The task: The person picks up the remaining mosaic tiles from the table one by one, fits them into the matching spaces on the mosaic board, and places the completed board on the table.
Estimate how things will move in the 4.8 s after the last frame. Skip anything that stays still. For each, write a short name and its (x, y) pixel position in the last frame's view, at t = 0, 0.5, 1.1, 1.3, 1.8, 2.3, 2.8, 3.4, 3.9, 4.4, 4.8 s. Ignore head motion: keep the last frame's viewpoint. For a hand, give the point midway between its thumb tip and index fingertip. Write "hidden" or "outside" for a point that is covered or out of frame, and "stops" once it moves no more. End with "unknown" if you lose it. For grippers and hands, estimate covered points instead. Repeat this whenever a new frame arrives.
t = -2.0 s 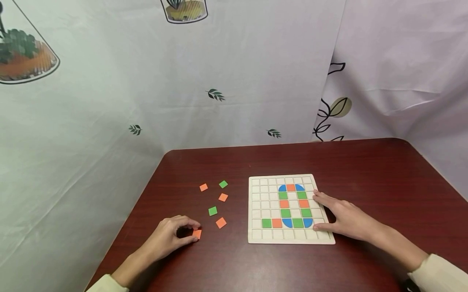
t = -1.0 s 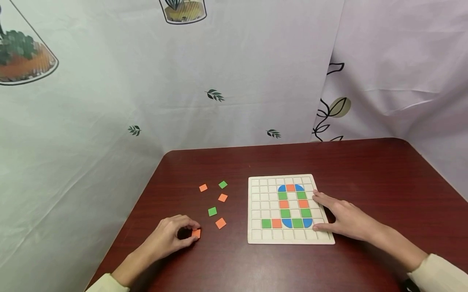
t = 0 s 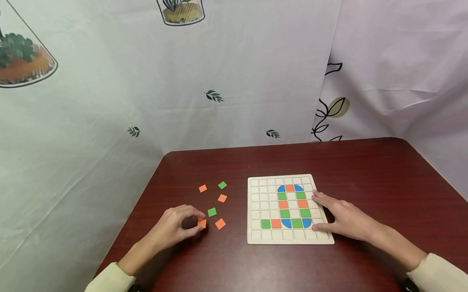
orange square tile: (202, 224) (212, 216) (228, 212) (233, 212) (248, 217) (253, 222) stops
left hand: (199, 226) (209, 219) (225, 215) (231, 215) (246, 219) (253, 225) (255, 226) (256, 226) (256, 225) (242, 206) (230, 201)

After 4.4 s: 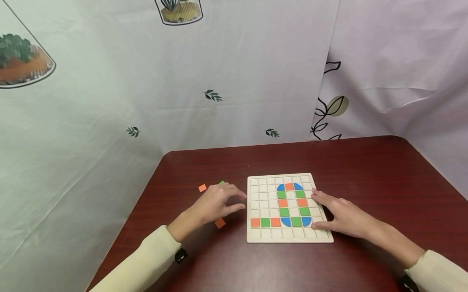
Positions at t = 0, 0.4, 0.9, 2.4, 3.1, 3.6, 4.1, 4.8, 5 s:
left hand: (241, 205) (230, 200) (219, 202) (216, 224) (218, 226) (217, 225) (216, 224) (217, 221) (217, 219)

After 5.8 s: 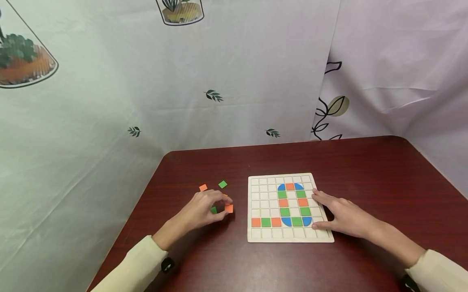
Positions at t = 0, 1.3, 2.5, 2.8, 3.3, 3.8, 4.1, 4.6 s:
orange square tile: (229, 208) (251, 204) (265, 212) stops
left hand: (225, 211) (247, 205) (264, 213) (263, 213) (264, 214) (262, 208) (256, 198) (241, 187)

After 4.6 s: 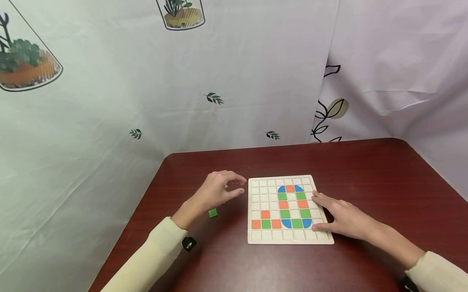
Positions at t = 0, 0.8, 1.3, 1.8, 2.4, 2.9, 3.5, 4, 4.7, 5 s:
left hand: (241, 189) (218, 192) (209, 201) (208, 208) (208, 212) stops

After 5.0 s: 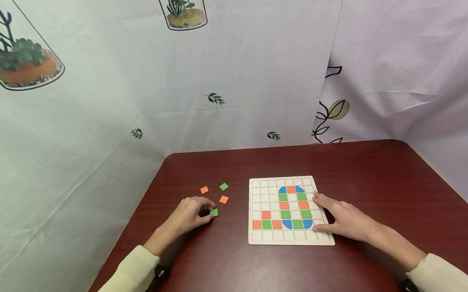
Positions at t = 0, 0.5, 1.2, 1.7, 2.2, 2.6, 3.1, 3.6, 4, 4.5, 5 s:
green square tile: (214, 213) (215, 211) (216, 206) (220, 197) (229, 193) (237, 191) (247, 191) (256, 195) (261, 199) (264, 204) (266, 206)
left hand: (209, 215) (209, 213) (210, 208) (215, 199) (225, 195) (232, 192) (243, 192) (252, 196) (257, 199) (262, 206) (264, 208)

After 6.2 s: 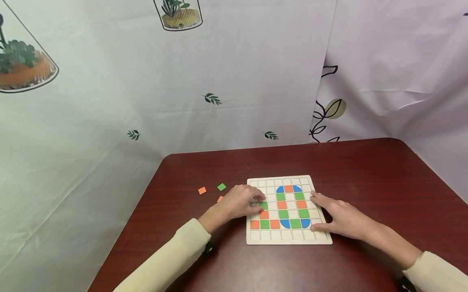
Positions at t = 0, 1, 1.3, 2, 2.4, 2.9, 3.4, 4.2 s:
left hand: (262, 206) (240, 180) (234, 179) (220, 183) (219, 189) (217, 197) unknown

